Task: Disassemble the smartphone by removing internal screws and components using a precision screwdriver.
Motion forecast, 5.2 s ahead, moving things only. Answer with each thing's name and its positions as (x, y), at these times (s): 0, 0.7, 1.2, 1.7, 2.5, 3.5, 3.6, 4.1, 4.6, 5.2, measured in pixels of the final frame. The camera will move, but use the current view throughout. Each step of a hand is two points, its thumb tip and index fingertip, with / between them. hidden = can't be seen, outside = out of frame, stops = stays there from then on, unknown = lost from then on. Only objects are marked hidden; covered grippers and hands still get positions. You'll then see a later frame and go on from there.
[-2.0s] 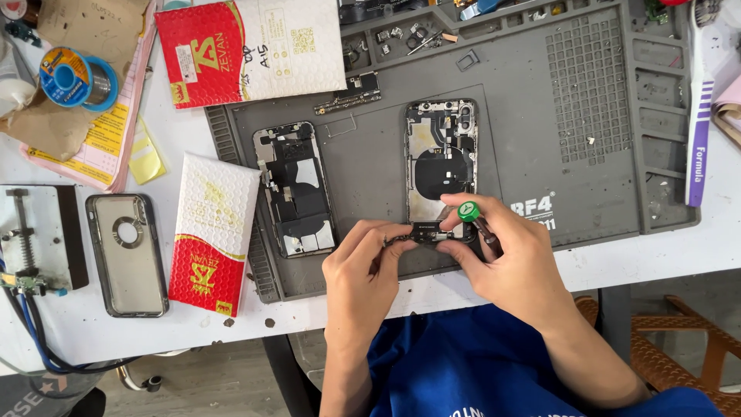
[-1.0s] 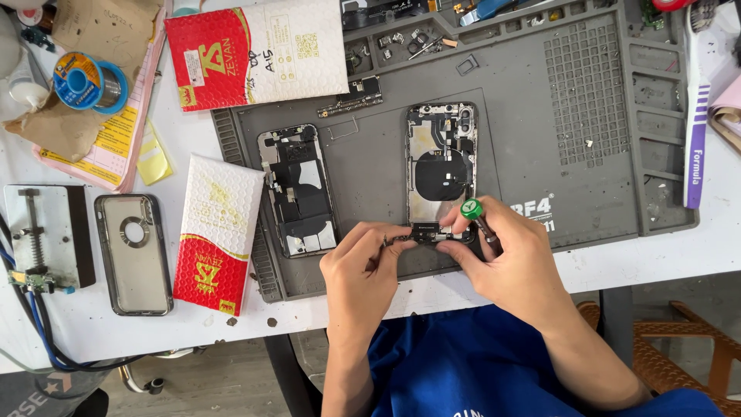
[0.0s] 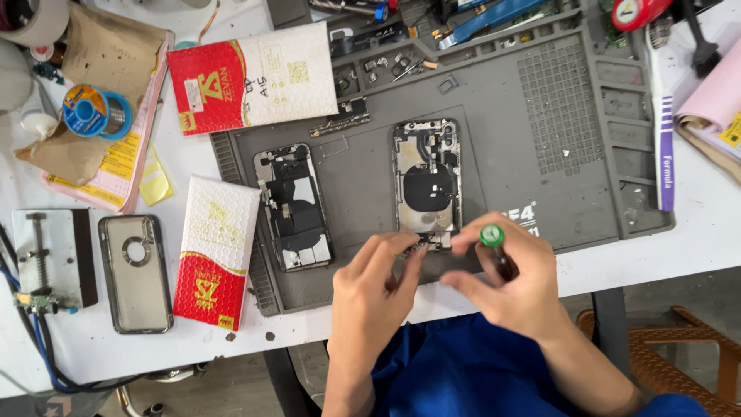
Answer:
green-capped precision screwdriver: (499, 254) (534, 280) (592, 239) (660, 196) (540, 216) (589, 264) (585, 257) (540, 240) (536, 230) (534, 233)
thin metal bracket: (417, 246) (473, 271) (511, 245) (570, 189) hidden (571, 194) stops
left hand: (422, 250)/(417, 244) (443, 277)/(462, 246) (451, 286)/(440, 242) (442, 285)/(442, 259) (442, 405)/(463, 393) outside outside (425, 245)/(413, 234) (424, 244)/(413, 230) (386, 240)/(409, 237)
right hand: (441, 276)/(458, 252) (485, 269)/(485, 269) (545, 237)/(545, 239) (608, 184)/(617, 174) (514, 214)/(515, 197) (562, 252)/(626, 268) (557, 249)/(626, 263) (518, 239)/(583, 241) (528, 235)/(585, 227) (524, 238)/(585, 230)

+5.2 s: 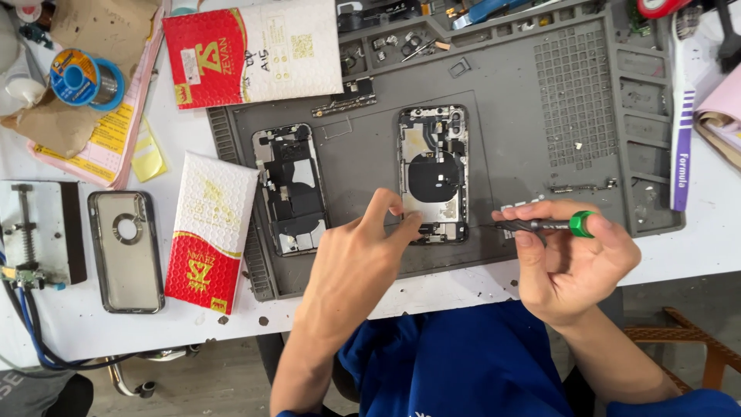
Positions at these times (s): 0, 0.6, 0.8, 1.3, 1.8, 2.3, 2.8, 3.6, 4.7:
green-capped precision screwdriver: (540, 225) (537, 222) (542, 232) (564, 223) stops
left hand: (385, 227)/(409, 224) (413, 229)/(406, 227) (423, 239)/(410, 223) (423, 233)/(409, 225) (454, 236)/(442, 221) (441, 231)/(444, 219) (441, 242)/(441, 222) (436, 237)/(444, 221) (452, 233)/(450, 227)
right hand: (528, 230)/(596, 223) (526, 228)/(596, 217) (519, 235)/(598, 231) (540, 225)/(639, 214) (540, 226)/(637, 214) (537, 226)/(633, 214) (541, 225)/(635, 216) (541, 223)/(637, 211) (543, 224)/(640, 209)

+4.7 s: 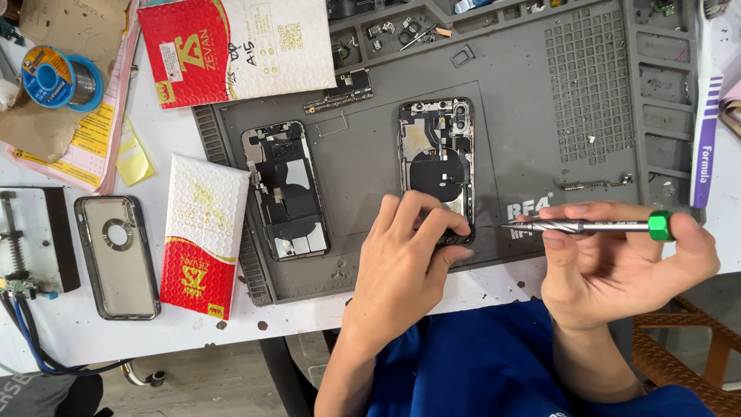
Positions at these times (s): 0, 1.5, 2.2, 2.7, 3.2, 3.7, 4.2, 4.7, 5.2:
green-capped precision screwdriver: (586, 226) (611, 247) (551, 255) (544, 245) (538, 240) (529, 237) (554, 272) (672, 218) (658, 220)
black and silver loudspeaker module: (457, 233) (450, 217) (486, 271) (477, 255) (485, 257) (480, 253) (482, 268) (583, 213) (584, 210)
left hand: (460, 237)/(458, 231) (433, 215)/(435, 212) (450, 280)/(482, 299) (462, 270)/(455, 276) (467, 271)/(468, 275) (455, 264)/(473, 280) (464, 262)/(459, 262) (400, 250)/(404, 251) (422, 246)/(411, 234)
right hand: (559, 229)/(672, 217) (582, 241)/(698, 234) (509, 271)/(500, 255) (498, 259)/(499, 242) (491, 254)/(505, 242) (482, 245)/(491, 237) (495, 264)/(501, 262) (628, 218)/(633, 205) (639, 226)/outside

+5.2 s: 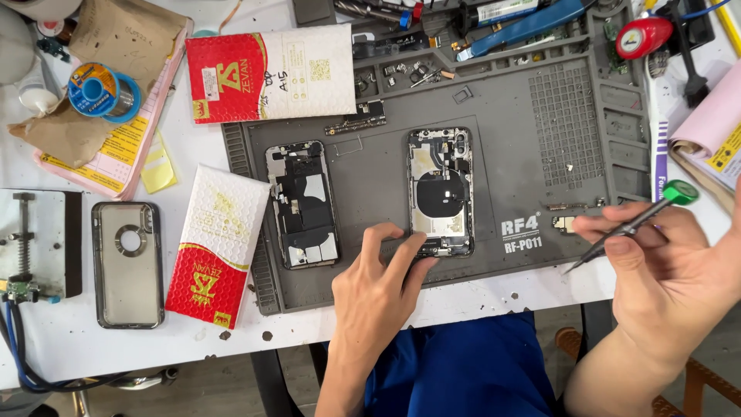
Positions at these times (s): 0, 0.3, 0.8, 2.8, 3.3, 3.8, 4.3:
green-capped precision screwdriver: (631, 226) (669, 198) outside hidden hidden hidden hidden
left hand: (430, 251)/(421, 239) (432, 250)/(427, 239) (432, 242)/(429, 238) (417, 240)/(420, 233) (373, 249)/(407, 241) (420, 236)/(417, 238) (421, 238)/(418, 235)
right hand: (616, 232)/(733, 174) (623, 205)/(637, 202) outside (569, 58)/(570, 38) (591, 87)/(586, 80) (585, 97)/(583, 88) (532, 160)/(535, 170)

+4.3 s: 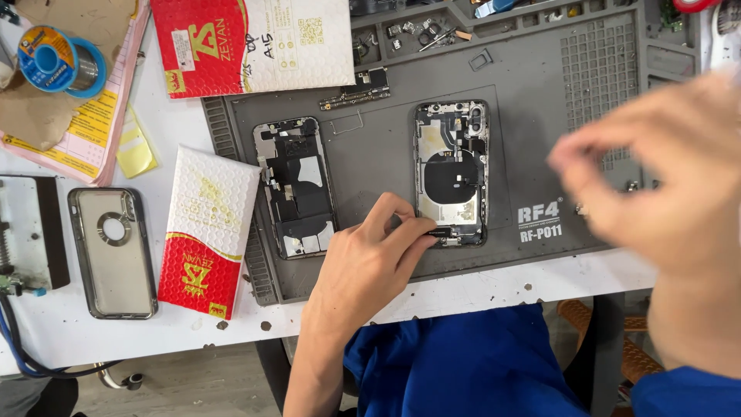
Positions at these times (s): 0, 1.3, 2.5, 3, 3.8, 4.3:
black rectangular vibration motor: (440, 232) (445, 231) (581, 213) (568, 213) (542, 211) (542, 211)
left hand: (428, 231)/(425, 228) (430, 232)/(422, 229) (442, 254)/(438, 242) (455, 244)/(436, 263) (467, 240)/(436, 259) (456, 243)/(427, 228)
right hand: (559, 146)/(563, 158) (483, 241)/(480, 211) (565, 211)/(584, 209) (556, 210)/(569, 208) (495, 244)/(500, 220) (467, 244)/(478, 226)

